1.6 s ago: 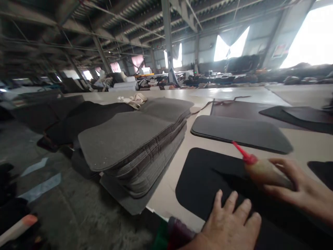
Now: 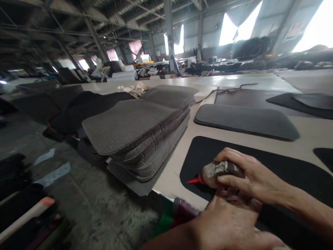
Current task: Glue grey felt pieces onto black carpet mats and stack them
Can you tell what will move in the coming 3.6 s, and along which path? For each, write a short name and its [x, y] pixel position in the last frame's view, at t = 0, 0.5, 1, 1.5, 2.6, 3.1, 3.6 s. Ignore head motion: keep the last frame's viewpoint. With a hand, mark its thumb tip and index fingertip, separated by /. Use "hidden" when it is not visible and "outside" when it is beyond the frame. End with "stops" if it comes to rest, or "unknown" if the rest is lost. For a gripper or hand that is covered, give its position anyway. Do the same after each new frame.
glue bottle with red nozzle: [219, 174] [214, 150] [217, 131] [272, 138] outside outside hidden
left hand: [292, 249]/[269, 189] [291, 244]/[265, 196] [296, 245]/[266, 196] [297, 249]/[267, 198] [221, 167]/[213, 157] stops
right hand: [219, 175]/[218, 167] [214, 151]/[213, 144] [217, 130]/[218, 125] [271, 135]/[272, 129] outside outside unknown

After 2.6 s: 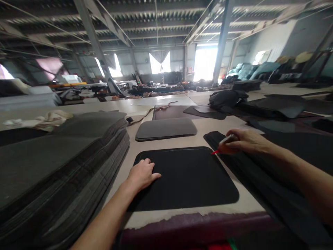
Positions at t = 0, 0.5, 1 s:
glue bottle with red nozzle: [229, 144] [255, 171] [285, 200]
right hand: [227, 144]/[227, 140] [253, 172]/[250, 163] [279, 201]/[276, 188]

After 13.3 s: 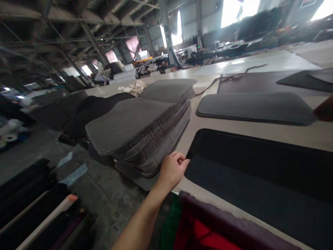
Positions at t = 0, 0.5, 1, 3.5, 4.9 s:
glue bottle with red nozzle: [325, 110] [325, 110] [325, 110] hidden [209, 165]
black fabric strip: [255, 193] [260, 195] [332, 202] [253, 194] [253, 194]
left hand: [188, 160]/[185, 165] [185, 161]/[184, 160] [250, 223]/[248, 192] [190, 177]/[192, 172] [189, 178]/[189, 159]

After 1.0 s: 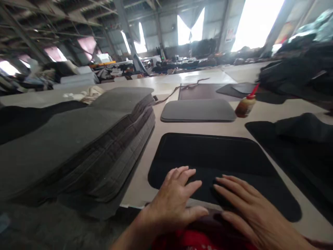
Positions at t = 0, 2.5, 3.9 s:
glue bottle with red nozzle: [246, 106] hidden [162, 172]
black fabric strip: [221, 183] [180, 194] [180, 194]
left hand: [205, 213]/[201, 185] [156, 186]/[156, 181] [156, 187]/[153, 167]

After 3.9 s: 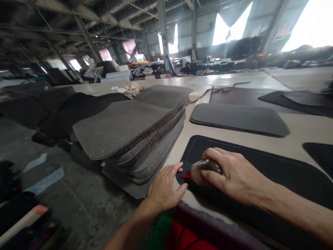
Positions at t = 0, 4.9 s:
right hand: [210, 169]/[207, 167] [168, 110]/[170, 115]

